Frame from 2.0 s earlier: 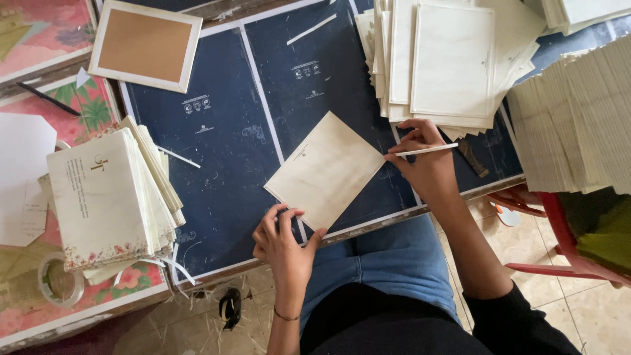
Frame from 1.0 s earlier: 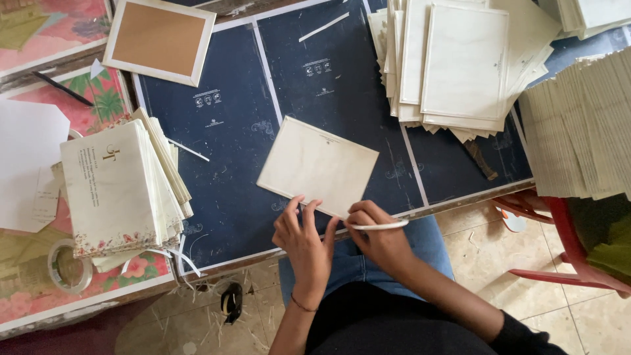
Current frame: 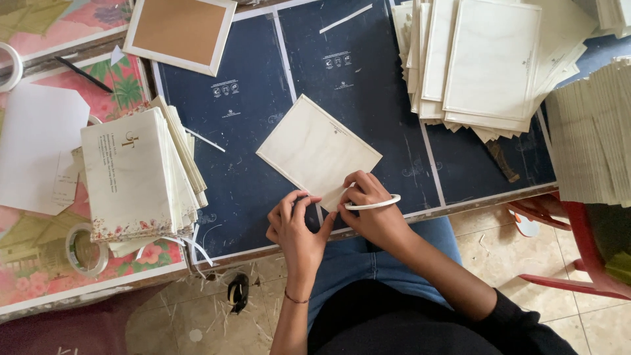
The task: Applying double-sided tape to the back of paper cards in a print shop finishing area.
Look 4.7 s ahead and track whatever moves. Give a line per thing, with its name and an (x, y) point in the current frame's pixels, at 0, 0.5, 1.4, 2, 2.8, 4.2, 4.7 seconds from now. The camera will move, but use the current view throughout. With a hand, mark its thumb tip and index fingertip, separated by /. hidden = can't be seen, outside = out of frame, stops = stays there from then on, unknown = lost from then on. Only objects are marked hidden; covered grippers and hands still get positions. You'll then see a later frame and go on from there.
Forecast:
white double-sided tape roll: (373, 202) (386, 191) (408, 171) (413, 212) (434, 251) (415, 223) (381, 222)
cream invitation card: (318, 154) (319, 154) (318, 156) (323, 161) (337, 184) (483, 71) (483, 71)
cream invitation card: (127, 176) (127, 176) (127, 176) (127, 176) (127, 176) (361, 167) (360, 167)
left hand: (337, 215)/(319, 205) (334, 214)/(317, 206) (321, 220)/(298, 202) (359, 205)/(347, 180) (383, 232)/(352, 193) (319, 177)/(312, 163) (331, 218)/(328, 209)
right hand: (343, 206)/(347, 205) (349, 192)/(353, 188) (382, 176)/(385, 174) (377, 201)/(375, 195) (397, 237)/(403, 224) (371, 215)/(374, 210) (342, 222)/(346, 218)

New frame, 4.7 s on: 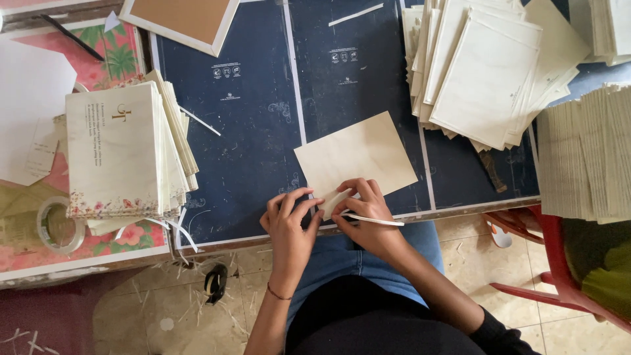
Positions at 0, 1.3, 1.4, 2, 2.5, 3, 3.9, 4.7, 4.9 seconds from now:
white double-sided tape roll: (374, 220) (439, 203) (423, 214) (392, 244) (395, 228) (398, 226) (424, 215) (383, 230) (377, 215)
cream invitation card: (355, 165) (355, 156) (356, 159) (348, 164) (348, 164) (348, 164) (359, 158) (339, 158) (338, 159)
left hand: (324, 213)/(322, 204) (313, 194)/(305, 182) (318, 184)/(307, 168) (343, 213)/(332, 199) (342, 223)/(331, 199) (347, 223)/(331, 199) (326, 202)/(315, 184) (328, 217)/(317, 203) (327, 217)/(316, 203)
right hand: (335, 218)/(339, 214) (407, 192)/(415, 192) (391, 206)/(398, 208) (346, 243)/(347, 220) (355, 215)/(363, 215) (359, 216)/(364, 209) (395, 208)/(402, 209) (343, 212)/(344, 208) (339, 209)/(345, 207)

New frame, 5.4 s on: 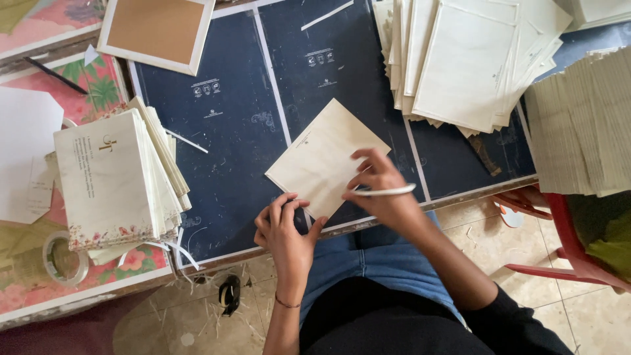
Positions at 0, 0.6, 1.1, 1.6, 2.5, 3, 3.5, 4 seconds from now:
white double-sided tape roll: (384, 190) (422, 149) (386, 223) (377, 234) (398, 186) (407, 171) (392, 209) (415, 208)
cream invitation card: (328, 161) (326, 160) (330, 163) (315, 162) (316, 160) (316, 160) (308, 167) (310, 170)
left hand: (327, 221)/(307, 208) (326, 219)/(310, 209) (344, 209)/(323, 196) (326, 216)/(313, 209) (326, 220)/(314, 208) (327, 220)/(315, 208) (343, 209)/(337, 198) (362, 199)/(348, 184)
right hand: (347, 195)/(352, 188) (388, 144)/(390, 151) (353, 221)/(359, 220) (337, 226)/(333, 216) (358, 189)/(363, 182) (377, 167)/(380, 169) (361, 210)/(364, 203) (378, 199)/(378, 198)

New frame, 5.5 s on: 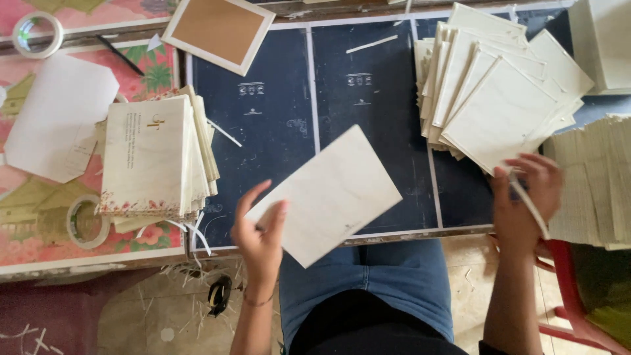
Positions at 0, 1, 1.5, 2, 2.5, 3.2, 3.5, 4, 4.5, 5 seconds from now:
white double-sided tape roll: (528, 204) (379, 232) (375, 234) (449, 203) (448, 197) (393, 243) (401, 246) (406, 239) (414, 231) (453, 214)
cream invitation card: (325, 195) (355, 179) (355, 179) (356, 179) (355, 178) (376, 173) (373, 172) stops
left hand: (283, 205)/(265, 186) (329, 230)/(323, 230) (331, 230)/(323, 231) (335, 236)/(319, 231) (333, 234)/(323, 232) (353, 218)/(349, 209) (356, 219)/(352, 213) (357, 229)/(351, 215) (362, 231)/(350, 217) (360, 230)/(348, 220)
right hand: (500, 166)/(511, 164) (342, 233)/(347, 228) (341, 233)/(345, 231) (406, 196)/(409, 191) (410, 184)/(413, 185) (359, 226)/(362, 227) (357, 245)/(358, 217) (372, 224)/(376, 225) (379, 224)/(381, 215) (419, 200)/(426, 200)

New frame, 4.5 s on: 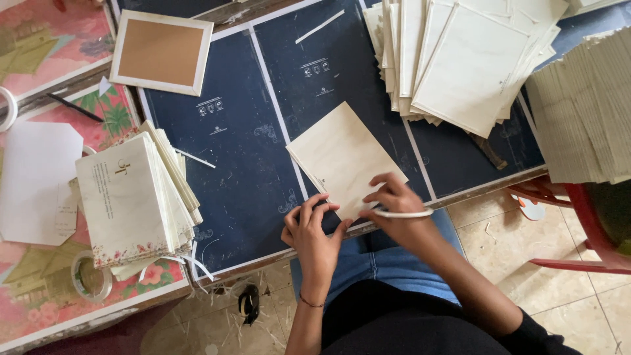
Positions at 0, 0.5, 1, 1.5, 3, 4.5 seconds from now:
white double-sided tape roll: (403, 212) (442, 184) (390, 228) (385, 237) (448, 175) (374, 217)
cream invitation card: (346, 163) (345, 164) (357, 164) (352, 170) (352, 168) (317, 169)
left hand: (353, 224)/(337, 212) (351, 223)/(336, 216) (341, 212)/(325, 201) (335, 221)/(323, 211) (339, 223)/(325, 211) (338, 228)/(313, 213)
right hand: (368, 213)/(367, 204) (404, 177)/(410, 176) (355, 220)/(360, 223) (346, 227)/(342, 219) (411, 170)/(418, 171) (338, 221)/(345, 218)

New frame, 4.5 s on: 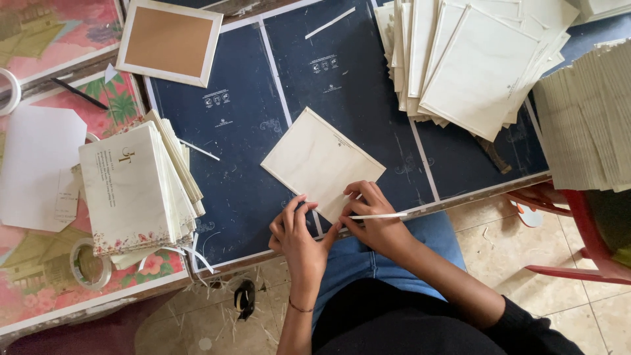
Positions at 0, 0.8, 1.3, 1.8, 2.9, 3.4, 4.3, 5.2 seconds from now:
white double-sided tape roll: (378, 216) (416, 157) (375, 175) (400, 198) (400, 196) (428, 229) (483, 179) (369, 220)
cream invitation card: (322, 166) (321, 167) (311, 166) (311, 168) (323, 188) (345, 211) (453, 82) (453, 82)
cream invitation card: (125, 188) (125, 188) (125, 188) (125, 188) (125, 188) (125, 188) (305, 170) (343, 173)
left hand: (341, 226)/(317, 209) (339, 225)/(319, 209) (307, 220)/(286, 207) (360, 204)/(345, 183) (387, 244)/(344, 197) (342, 245)/(355, 226) (261, 206)/(255, 191) (322, 225)/(316, 218)
right hand: (341, 218)/(348, 216) (381, 170)/(384, 167) (359, 200)/(365, 198) (374, 199)/(372, 195) (357, 192)/(368, 177) (382, 227)/(393, 213) (441, 153)/(446, 155) (334, 232)/(338, 227)

